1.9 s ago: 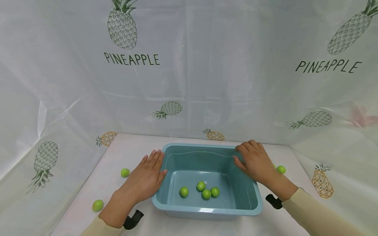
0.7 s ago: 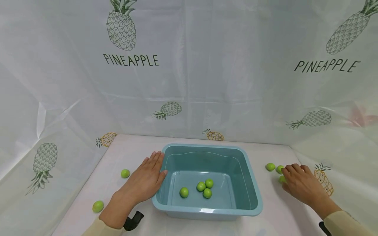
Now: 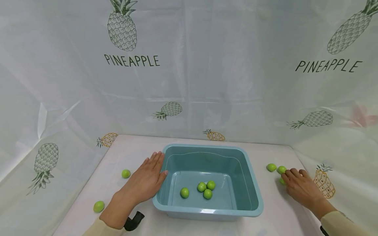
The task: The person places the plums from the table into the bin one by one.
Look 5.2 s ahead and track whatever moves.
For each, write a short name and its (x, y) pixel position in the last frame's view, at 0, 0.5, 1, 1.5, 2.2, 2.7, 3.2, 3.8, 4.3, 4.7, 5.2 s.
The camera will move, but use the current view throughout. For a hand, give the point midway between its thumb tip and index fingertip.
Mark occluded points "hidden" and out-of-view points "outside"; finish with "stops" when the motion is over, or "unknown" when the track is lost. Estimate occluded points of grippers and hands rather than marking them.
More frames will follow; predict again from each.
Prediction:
green plum: (283, 181) (281, 181) (271, 173) (265, 162) (254, 147) (233, 155) (225, 160) (214, 176) stops
right hand: (291, 183) (288, 182) (278, 176) (271, 165) (260, 150) (236, 158) (228, 163) (228, 161) (234, 157) (266, 146) (288, 165)

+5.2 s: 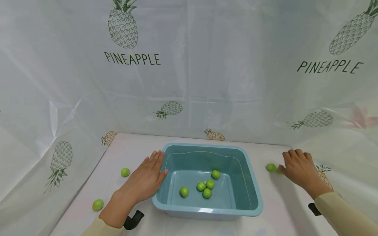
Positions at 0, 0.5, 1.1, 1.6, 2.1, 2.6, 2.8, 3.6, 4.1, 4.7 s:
green plum: (280, 170) (280, 170) (280, 170) (281, 171) (285, 165) (267, 150) (257, 148) (220, 160) (212, 161) (210, 162)
right hand: (288, 165) (288, 172) (288, 174) (289, 174) (289, 169) (276, 155) (265, 152) (224, 162) (215, 164) (214, 164)

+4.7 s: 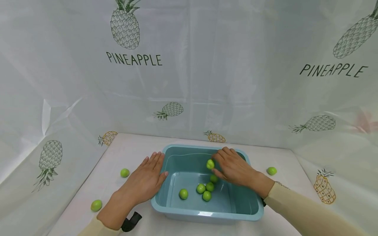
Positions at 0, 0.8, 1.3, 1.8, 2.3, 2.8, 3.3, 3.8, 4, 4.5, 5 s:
green plum: (211, 165) (188, 185) stops
green plum: (272, 171) (272, 171) (272, 171) (272, 171) (270, 171) (270, 170) (270, 164) (267, 157) (264, 153) (257, 146) (237, 156)
right hand: (214, 166) (232, 154) (272, 155) (280, 171) (279, 173) (278, 175) (278, 168) (275, 161) (273, 157) (266, 150) (243, 159)

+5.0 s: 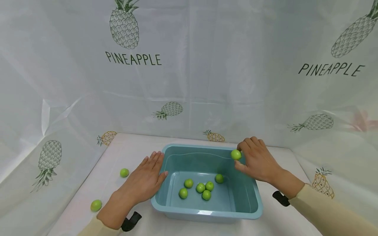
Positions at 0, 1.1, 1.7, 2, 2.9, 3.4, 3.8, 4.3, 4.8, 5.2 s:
green plum: (236, 155) (228, 187) stops
green plum: (96, 206) (96, 206) (96, 206) (96, 206) (96, 206) (96, 206) (96, 206) (96, 204) (96, 197) (102, 190)
right hand: (242, 159) (229, 174) (246, 162) (248, 166) stops

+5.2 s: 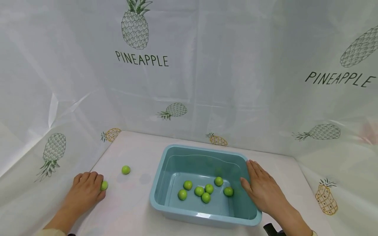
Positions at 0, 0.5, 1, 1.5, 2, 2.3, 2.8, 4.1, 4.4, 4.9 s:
green plum: (104, 186) (106, 169) (113, 155) (135, 145) (164, 149) (176, 154) (182, 162) (186, 173) stops
left hand: (99, 188) (101, 171) (108, 157) (130, 147) (159, 154) (172, 161) (180, 169) (178, 170) (162, 156) (120, 159)

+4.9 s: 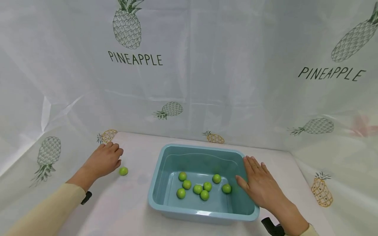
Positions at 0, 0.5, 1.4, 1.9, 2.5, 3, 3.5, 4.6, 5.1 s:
green plum: (123, 171) (126, 171) (126, 170) (130, 156) (136, 141) (141, 134) (163, 139) (187, 167) (188, 168)
left hand: (117, 160) (122, 171) (122, 168) (122, 154) (131, 143) (135, 134) (161, 139) (187, 170) (189, 172)

